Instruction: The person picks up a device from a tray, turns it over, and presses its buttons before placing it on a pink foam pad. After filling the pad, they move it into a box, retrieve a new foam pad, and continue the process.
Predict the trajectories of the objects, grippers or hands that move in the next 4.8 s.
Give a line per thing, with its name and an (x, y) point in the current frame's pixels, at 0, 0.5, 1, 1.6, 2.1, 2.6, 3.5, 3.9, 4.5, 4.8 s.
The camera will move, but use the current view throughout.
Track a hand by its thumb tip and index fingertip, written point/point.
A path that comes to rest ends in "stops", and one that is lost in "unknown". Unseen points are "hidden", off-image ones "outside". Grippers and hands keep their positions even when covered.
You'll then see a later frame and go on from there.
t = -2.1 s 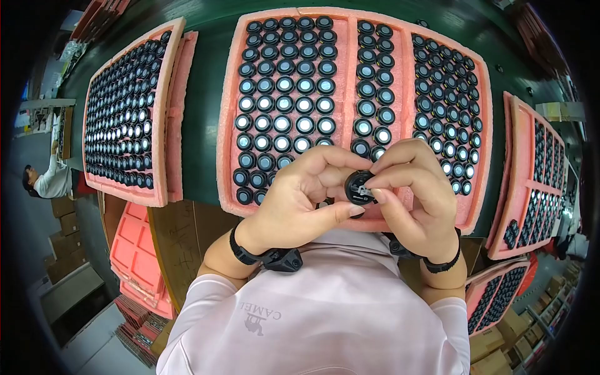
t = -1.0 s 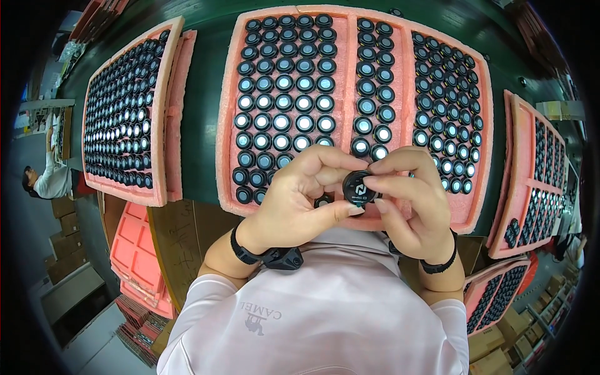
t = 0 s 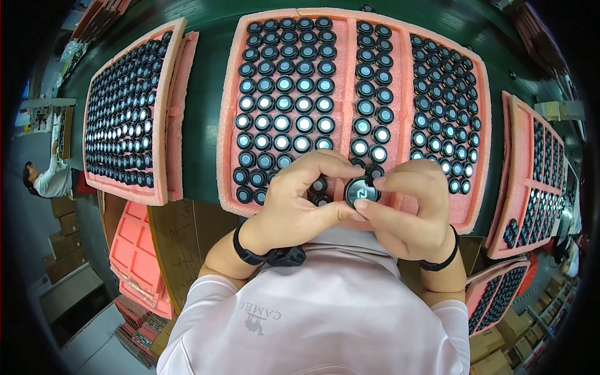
round black device: (361, 193) (362, 190) (363, 193) (362, 200) (363, 196) (354, 160) (346, 151) (231, 108) (216, 109) (216, 105)
round black device: (469, 48) (469, 48) (469, 48) (469, 48) (469, 48) (469, 48) (469, 48) (469, 48) outside outside
round black device: (512, 74) (512, 74) (512, 74) (512, 74) (512, 74) (512, 74) (512, 74) (460, 40) (387, 8) hidden
left hand: (359, 216)/(353, 172) (359, 210)/(358, 167) (361, 212)/(359, 170) (357, 220)/(360, 177) (357, 214)/(360, 172) (349, 181)/(350, 141) (341, 173)/(340, 132) (244, 126)/(226, 93) (223, 120)/(209, 99) (224, 117)/(207, 97)
right hand: (379, 208)/(366, 203) (377, 200)/(380, 187) (372, 206)/(376, 200) (373, 207)/(376, 199) (377, 202)/(375, 193) (369, 167)/(364, 158) (399, 147)/(390, 142) (457, 43)/(457, 39) (393, 19)/(380, 8) (319, 5)/(306, 1)

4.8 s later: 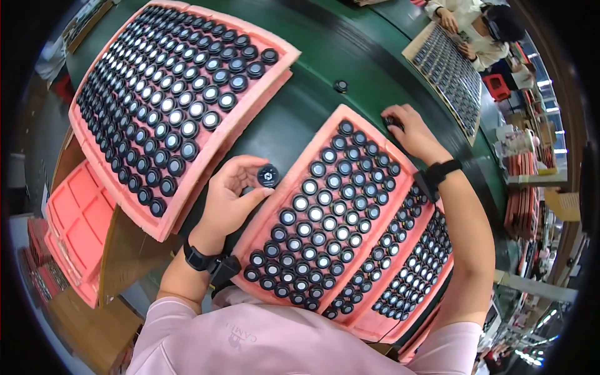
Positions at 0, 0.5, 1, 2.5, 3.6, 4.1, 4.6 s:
round black device: (268, 175) (278, 183) (276, 189) (385, 284) (403, 299) (392, 297) (387, 294)
round black device: (341, 86) (338, 80) (353, 71) hidden (465, 288) stops
round black device: (391, 121) hidden hidden hidden (461, 298) stops
left hand: (268, 193)/(264, 161) (274, 201)/(275, 169) (277, 205)/(276, 175) (370, 293)/(394, 266) (388, 308)/(415, 287) (380, 307)/(403, 285) (373, 305)/(396, 281)
right hand: (393, 131)/(387, 118) (345, 88)/(329, 71) (355, 79)/(348, 64) (461, 297)/(471, 283) (423, 309)/(427, 308) (543, 206)/(545, 197) (551, 206)/(557, 203)

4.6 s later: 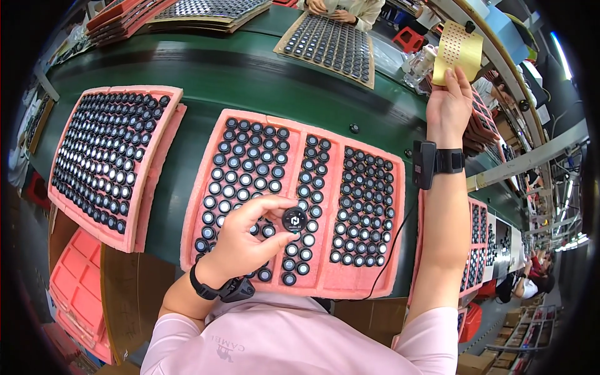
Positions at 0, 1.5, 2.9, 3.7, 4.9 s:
round black device: (294, 219) (302, 228) (296, 196) outside hidden
round black device: (354, 128) (354, 128) (354, 128) (354, 128) (263, 102)
round black device: (408, 153) (408, 153) (408, 153) (408, 153) (338, 122)
left hand: (291, 236)/(291, 202) (300, 246)/(301, 210) (294, 215)/(292, 179) (256, 146)/(261, 116) (257, 103)/(263, 96)
right hand: (450, 71)/(457, 66) (312, 231)/(310, 221) (314, 188)/(300, 188) outside (338, 129)/(333, 124)

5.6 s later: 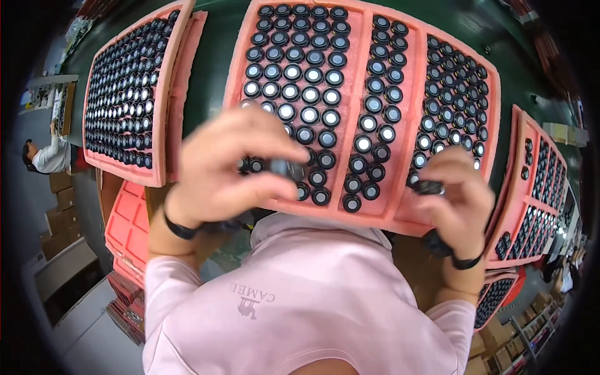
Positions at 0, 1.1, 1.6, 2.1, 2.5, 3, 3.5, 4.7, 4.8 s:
round black device: (285, 171) (350, 182) (352, 182) (348, 189) (347, 194) (354, 196) hidden (371, 209) (371, 209)
round black device: (428, 187) (379, 188) (380, 186) (379, 191) (377, 195) (381, 197) (408, 209) (408, 197) (408, 197)
left hand: (298, 182)/(298, 147) (340, 202)/(345, 164) (347, 199)/(349, 169) (337, 199)/(352, 178) (350, 198)/(356, 180) (352, 203)/(362, 188) (358, 223)/(370, 216) (373, 112)/(385, 106) (379, 84)/(389, 79)
right hand: (416, 192)/(422, 170) (370, 202)/(388, 181) (375, 198)/(395, 176) (373, 199)/(390, 185) (371, 202)/(380, 184) (379, 203)/(387, 188) (411, 221)/(416, 211) (491, 114)/(493, 101) (495, 98)/(496, 86)

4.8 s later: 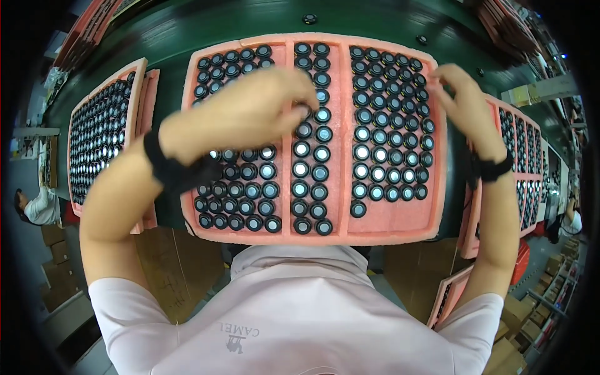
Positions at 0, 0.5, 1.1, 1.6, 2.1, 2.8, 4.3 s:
round black device: (309, 19) (301, 16) (276, 112) (277, 215) (271, 210) (280, 210) (292, 214)
round black device: (422, 40) (410, 31) (361, 102) (301, 219) (293, 214) (304, 210) (315, 212)
left hand: (300, 110)/(310, 102) (302, 20)/(303, 14) (298, 143)/(295, 112) (291, 226)/(291, 202) (286, 222)/(279, 189) (291, 224)/(285, 198) (299, 223)/(300, 214)
right hand: (435, 87)/(434, 75) (416, 39)/(408, 28) (386, 143)/(385, 117) (315, 226)/(319, 205) (317, 224)/(329, 201) (318, 224)/(330, 201) (319, 220)/(325, 206)

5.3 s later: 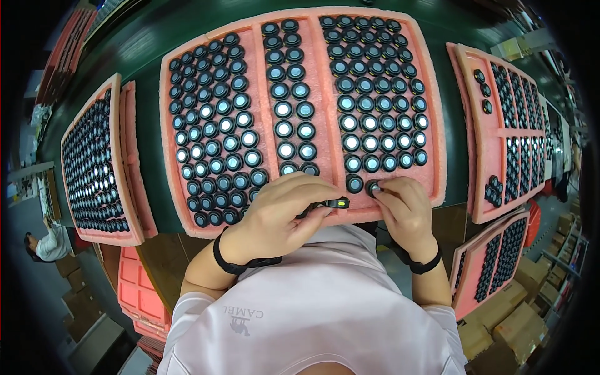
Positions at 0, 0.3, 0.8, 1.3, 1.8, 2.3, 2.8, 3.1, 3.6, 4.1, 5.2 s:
round black device: (479, 76) (479, 76) (479, 76) (479, 76) (479, 76) (481, 78) (467, 140) (391, 205) (338, 241) (320, 204) (325, 182)
round black device: (336, 202) (358, 206) (394, 184) (392, 181) (391, 181) (391, 181) (391, 181) hidden hidden hidden hidden
round black device: outside outside outside outside outside outside (281, 19) (237, 224) (279, 269) (259, 225) (274, 195)
left hand: (324, 208)/(339, 192) (342, 212)/(359, 198) (332, 203)/(348, 185) (299, 93)/(308, 77) outside (302, 4)/outside (282, 32)/(293, 6) (255, 197)/(249, 152) (291, 246)/(292, 229) (278, 228)/(265, 189) (289, 197)/(289, 174)
right hand: (382, 200)/(382, 192) (378, 199)/(380, 185) (401, 198)/(403, 186) (404, 190)/(402, 181) (478, 148)/(482, 137) (482, 84)/(477, 68) (457, 146)/(462, 127) (380, 216)/(390, 193) (332, 251)/(342, 235) (323, 216)/(329, 192) (327, 196)/(341, 167)

